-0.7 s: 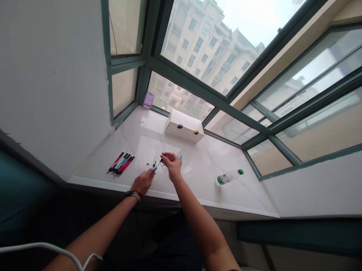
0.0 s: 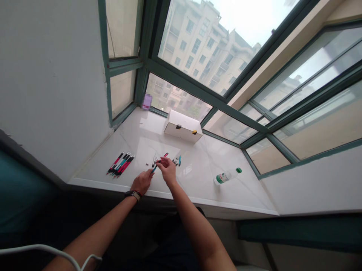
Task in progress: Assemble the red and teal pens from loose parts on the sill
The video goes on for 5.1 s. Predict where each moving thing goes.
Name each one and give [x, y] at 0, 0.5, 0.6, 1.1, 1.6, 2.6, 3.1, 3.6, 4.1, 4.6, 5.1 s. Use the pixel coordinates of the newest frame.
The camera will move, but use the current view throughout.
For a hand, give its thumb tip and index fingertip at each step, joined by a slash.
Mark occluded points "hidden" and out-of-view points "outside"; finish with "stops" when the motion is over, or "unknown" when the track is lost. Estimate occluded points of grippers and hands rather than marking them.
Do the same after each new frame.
teal pen barrel: [154, 170] [154, 170] [154, 170] [155, 171] [155, 171] [159, 176] [162, 181] [164, 188] [163, 187] [164, 187] [163, 190]
black pen grip section: [158, 163] hidden hidden hidden hidden [162, 168] [165, 171] [166, 176] [167, 180] [169, 181] [167, 183]
left hand: [153, 174]/[154, 172] [153, 174]/[154, 172] [153, 174]/[154, 172] [153, 174]/[155, 171] [154, 174]/[155, 171] [162, 172]/[164, 176] [164, 183]/[164, 184] [168, 193]/[166, 192] [164, 194]/[162, 193] [167, 194]/[163, 198] [166, 195]/[163, 194]
right hand: [157, 164]/[160, 159] [157, 165]/[160, 164] [156, 164]/[160, 164] [157, 163]/[163, 168] [163, 163]/[159, 163] [164, 160]/[162, 161] [164, 174]/[163, 171] [168, 178]/[162, 174] [173, 174]/[168, 173] [174, 170]/[171, 173] [168, 174]/[168, 177]

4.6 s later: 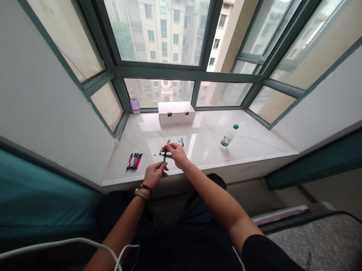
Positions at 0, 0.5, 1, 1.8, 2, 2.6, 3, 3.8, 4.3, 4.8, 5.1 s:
teal pen barrel: [164, 160] [166, 163] [169, 167] [169, 162] [169, 162] [168, 161] [167, 162] [162, 154] [156, 156] [155, 159] [153, 159]
black pen grip section: [165, 154] [167, 157] [171, 161] [173, 156] [173, 156] [172, 154] [175, 149] [186, 151] [185, 150] hidden hidden
thin white ink refill: hidden hidden hidden hidden hidden hidden [171, 154] [180, 158] [179, 157] hidden hidden
left hand: [168, 164]/[168, 169] [170, 166]/[170, 168] [170, 169]/[172, 172] [169, 163]/[171, 166] [169, 162]/[171, 166] [167, 161]/[169, 164] [166, 160]/[168, 165] [165, 149]/[163, 154] [154, 154]/[155, 155] [153, 161]/[153, 160] [152, 160]/[151, 159]
right hand: [165, 144]/[165, 148] [164, 150]/[166, 153] [170, 154]/[170, 160] [171, 155]/[175, 156] [173, 155]/[174, 154] [170, 154]/[171, 154] [175, 148]/[177, 146] [184, 151]/[184, 148] [184, 151]/[185, 148] [170, 158]/[170, 157] [166, 160]/[166, 160]

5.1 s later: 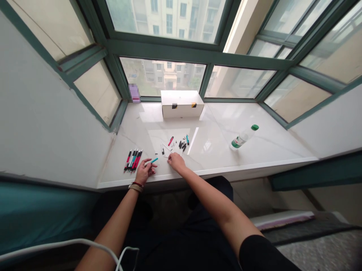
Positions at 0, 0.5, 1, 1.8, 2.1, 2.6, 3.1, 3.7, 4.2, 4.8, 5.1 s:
right hand: [169, 160]/[169, 161] [167, 157]/[168, 155] [165, 156]/[166, 156] [160, 161]/[161, 161] [158, 160]/[154, 158] [179, 155]/[178, 154] [181, 151]/[185, 149] [181, 155]/[184, 151] unknown

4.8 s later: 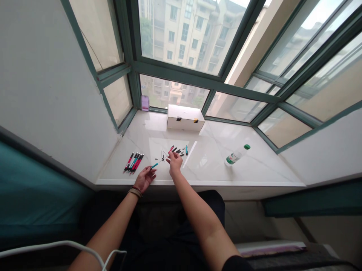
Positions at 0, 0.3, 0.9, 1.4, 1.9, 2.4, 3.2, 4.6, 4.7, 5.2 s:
teal pen barrel: [154, 166] [155, 166] [154, 166] [153, 165] [158, 169] [161, 172] [163, 172] stops
black pen grip section: [171, 154] [170, 152] [160, 160] [157, 162] [163, 167] [167, 171] [169, 171] stops
left hand: [151, 169]/[151, 167] [151, 168]/[151, 167] [150, 168]/[151, 167] [150, 168]/[151, 166] [155, 170]/[155, 169] [159, 172]/[158, 171] [161, 171]/[160, 170] unknown
right hand: [170, 152]/[171, 153] [167, 153]/[168, 155] [157, 162]/[158, 164] [159, 159]/[161, 157] [164, 168]/[165, 167] [168, 168]/[169, 176] [171, 171]/[172, 172] [170, 170]/[173, 176] stops

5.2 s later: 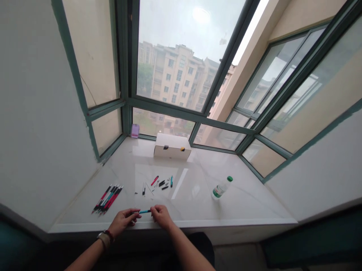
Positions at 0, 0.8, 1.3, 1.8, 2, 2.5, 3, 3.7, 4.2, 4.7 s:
teal pen barrel: [143, 212] [143, 212] [144, 209] [145, 209] [145, 211] [142, 203] [144, 203] [144, 202] [146, 203] [149, 203]
black pen grip section: [149, 211] [149, 211] [150, 207] [152, 205] [151, 206] [148, 197] [149, 196] [149, 196] [152, 199] [155, 200]
left hand: [139, 213]/[141, 211] [139, 212]/[139, 211] [142, 209]/[142, 214] [143, 211]/[143, 217] [144, 212]/[143, 216] [141, 206]/[141, 205] [142, 207]/[142, 205] [142, 207]/[143, 204] [143, 208]/[145, 204] [145, 209]/[147, 204]
right hand: [151, 207]/[152, 216] [151, 209]/[152, 213] [156, 203]/[153, 210] [157, 202]/[156, 206] [157, 203]/[156, 207] [157, 202]/[156, 207] [156, 203]/[155, 207] [167, 184]/[165, 184] [162, 194]/[161, 193] [162, 199]/[161, 199]

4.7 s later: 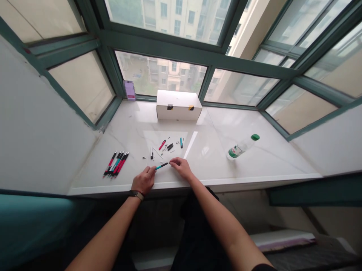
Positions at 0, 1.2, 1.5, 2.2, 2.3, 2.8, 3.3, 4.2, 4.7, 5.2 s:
black pen grip section: [165, 164] [164, 166] [163, 167] [163, 168] [164, 168] [163, 167] [165, 172] [162, 165] [162, 167] [162, 169]
left hand: [155, 173]/[156, 168] [154, 172]/[155, 170] [154, 172]/[154, 173] [155, 173]/[154, 176] [155, 173]/[154, 175] [155, 173]/[154, 175] [156, 173]/[154, 177] [154, 172]/[152, 174] stops
right hand: [171, 163]/[170, 163] [169, 166]/[168, 165] [169, 166]/[168, 165] [169, 167]/[168, 166] [169, 167]/[168, 166] [168, 166]/[167, 166] [168, 167]/[168, 169] [166, 165]/[165, 164] [167, 165]/[166, 164] [166, 165]/[170, 172]

